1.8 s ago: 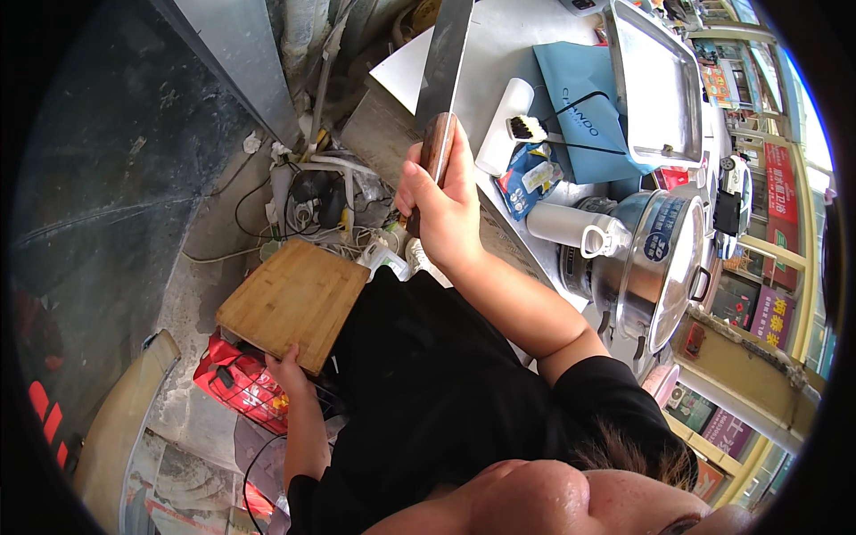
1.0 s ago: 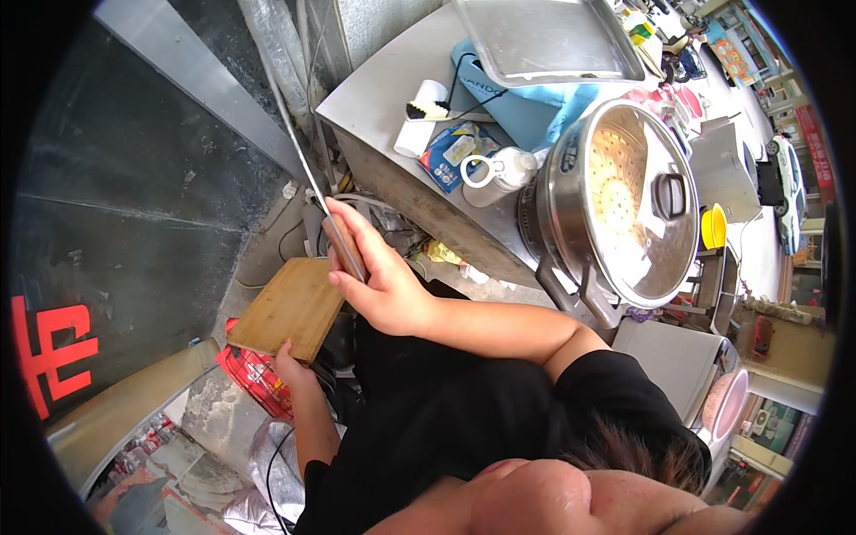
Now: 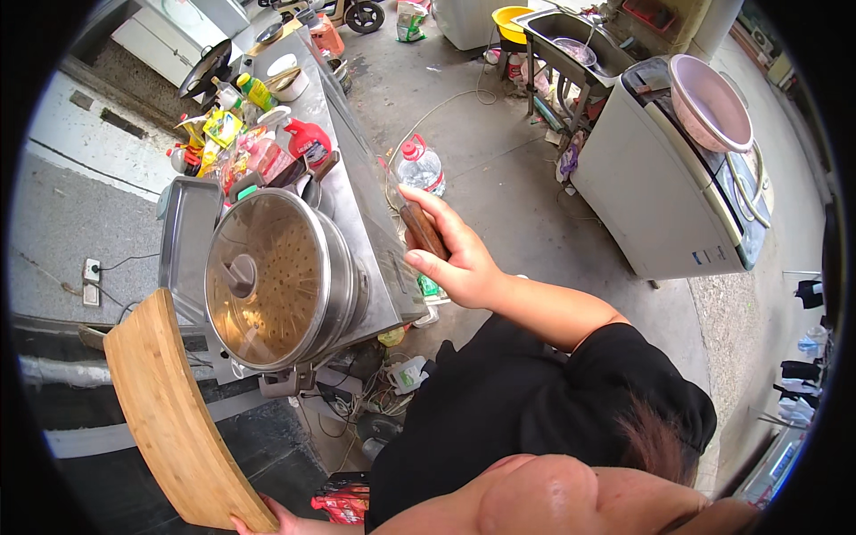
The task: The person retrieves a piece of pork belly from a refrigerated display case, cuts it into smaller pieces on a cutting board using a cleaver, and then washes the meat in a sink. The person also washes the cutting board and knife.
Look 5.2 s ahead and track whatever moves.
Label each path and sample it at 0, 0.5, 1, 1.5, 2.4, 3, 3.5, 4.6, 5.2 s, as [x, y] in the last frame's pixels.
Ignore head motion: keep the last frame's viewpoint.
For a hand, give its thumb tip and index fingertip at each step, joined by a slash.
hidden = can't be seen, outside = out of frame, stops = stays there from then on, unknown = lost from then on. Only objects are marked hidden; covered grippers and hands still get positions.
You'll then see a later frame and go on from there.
wooden cutting board: [171, 415] [322, 117] [452, 42] [516, 21] [572, 67] stops
cleaver with wooden handle: [397, 198] [577, 77] [620, 62] [657, 85] [654, 74] stops
left hand: [234, 514]/[226, 499] [271, 216]/[281, 203] [407, 52]/[403, 51] [481, 13]/[480, 11] [548, 51]/[551, 55] [551, 46]/[551, 59] stops
right hand: [408, 261]/[404, 190] [585, 138]/[594, 108] [610, 96]/[621, 77] [639, 101]/[651, 90] [571, 53]/[582, 52] [581, 67]/[597, 72] [575, 70]/[592, 77] [560, 52]/[578, 57] [555, 41]/[569, 41]

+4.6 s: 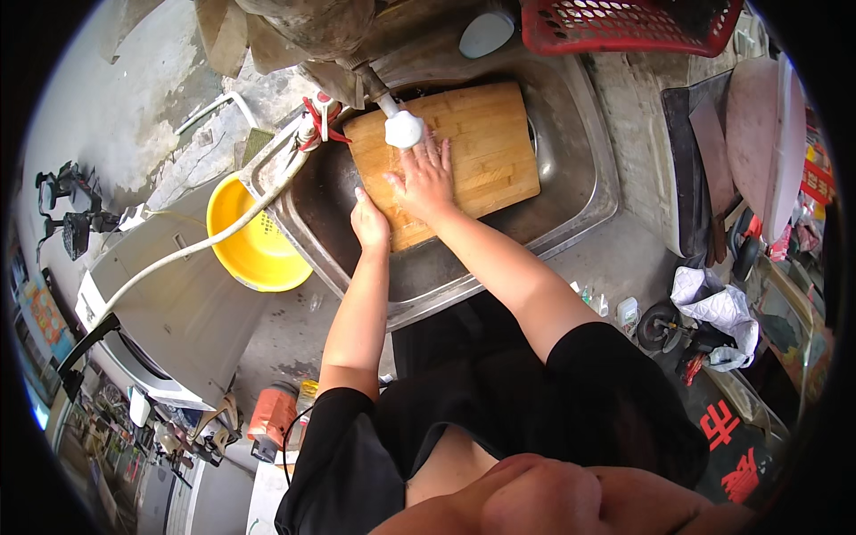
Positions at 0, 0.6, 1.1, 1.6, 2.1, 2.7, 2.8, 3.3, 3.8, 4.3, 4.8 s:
wooden cutting board: [444, 160] [443, 160] [443, 161] [428, 171] [482, 159] [404, 220] [385, 233] [322, 291] [317, 341] [319, 352] [311, 363]
cleaver with wooden handle: [713, 163] [713, 163] [713, 163] [713, 163] [713, 163] [713, 163] [713, 163] [713, 163] [690, 136] [672, 159] [410, 146]
left hand: [359, 188]/[379, 188] [352, 190]/[375, 188] [359, 188]/[377, 189] [353, 188]/[364, 188] [382, 166]/[393, 164] [328, 270]/[320, 255] [317, 289]/[305, 273] [301, 350]/[284, 343] [306, 396]/[293, 393] [317, 404]/[305, 401] [319, 419]/[306, 416]
right hand: [392, 176]/[406, 134] [360, 186]/[351, 147] [386, 182]/[392, 140] [513, 131]/[531, 123] [594, 146]/[587, 126] [492, 150]/[486, 139] [475, 163]/[473, 147] [663, 232]/[672, 210] [697, 209]/[710, 183] [676, 232]/[693, 201] [458, 172]/[446, 141]

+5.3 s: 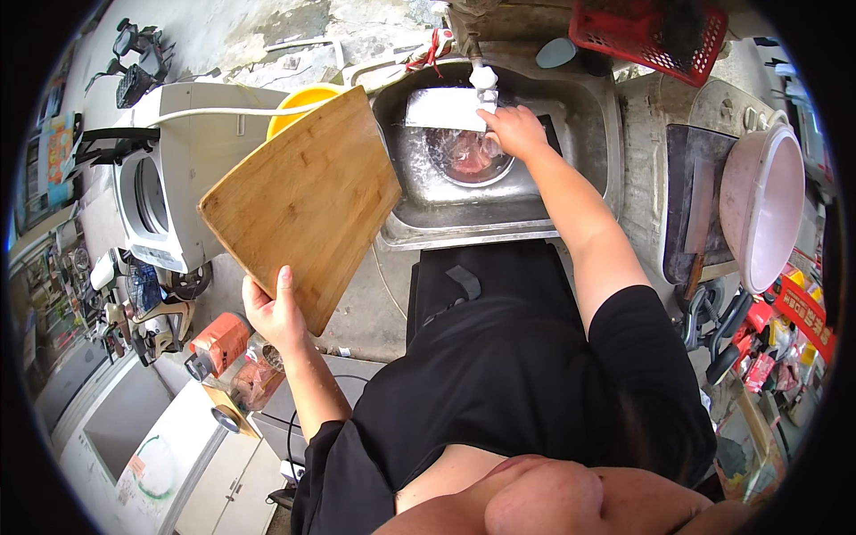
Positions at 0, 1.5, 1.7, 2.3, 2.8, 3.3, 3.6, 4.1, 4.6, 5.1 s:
wooden cutting board: [305, 203] [345, 266] [339, 275] [315, 348] [315, 385] [306, 413] [301, 421] [290, 446] [278, 453] [272, 450]
cleaver with wooden handle: [448, 110] [496, 112] [517, 110] [456, 123] [478, 97] [442, 80] [453, 110] [310, 236] [244, 289] [212, 347]
white tap knob: [483, 78] [483, 78] [483, 78] [483, 77] [471, 60] [481, 73] [489, 78] stops
left hand: [284, 268]/[271, 261] [350, 350]/[329, 345] [346, 359]/[328, 355] [332, 413]/[318, 412] [337, 439]/[328, 440] [327, 451]/[323, 451] [318, 449]/[316, 450] [306, 461]/[305, 462] [295, 463]/[297, 465] [301, 460]/[303, 461]
right hand: [489, 136]/[483, 114] [514, 95]/[529, 111] [538, 107]/[557, 111] [521, 102]/[515, 99] [480, 72]/[475, 58] [497, 81]/[487, 67] [509, 130]/[505, 109] [369, 225]/[350, 217] [275, 262]/[259, 262] [223, 318]/[214, 318]

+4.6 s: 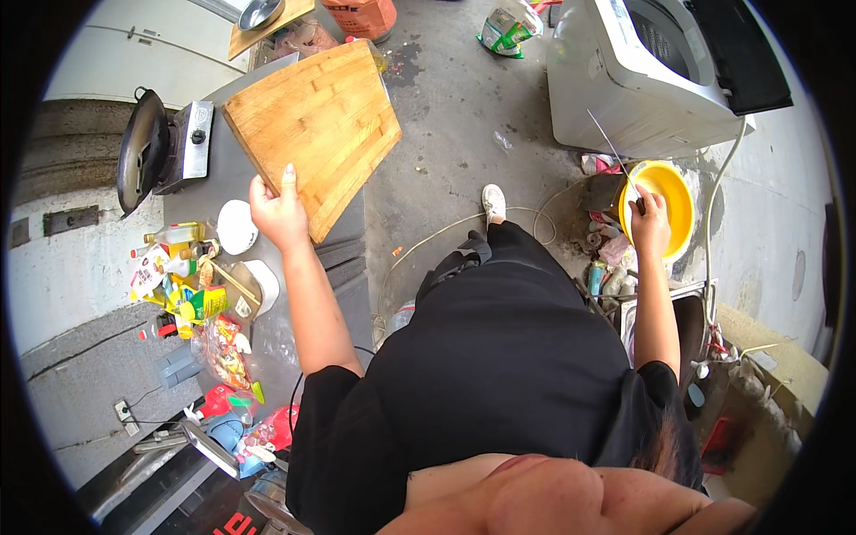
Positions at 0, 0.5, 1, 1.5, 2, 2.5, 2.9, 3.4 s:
wooden cutting board: [314, 134] [279, 104] [256, 122] [254, 121] [249, 126] [249, 126] hidden hidden
cleaver with wooden handle: [611, 150] [485, 30] [394, 21] [244, 85] [237, 120] [241, 122] hidden hidden
left hand: [288, 166]/[281, 168] [256, 155]/[255, 158] [254, 168]/[260, 171] [265, 168]/[268, 188] [398, 270]/[405, 276] [554, 275]/[563, 269] [612, 313]/[599, 307] [638, 315]/[635, 307]
right hand: [632, 202]/[637, 186] [536, 70]/[533, 55] [444, 40]/[440, 25] [305, 75]/[288, 71] [280, 95]/[269, 97] [297, 236]/[291, 244] [408, 352]/[409, 363] [537, 428]/[544, 433]

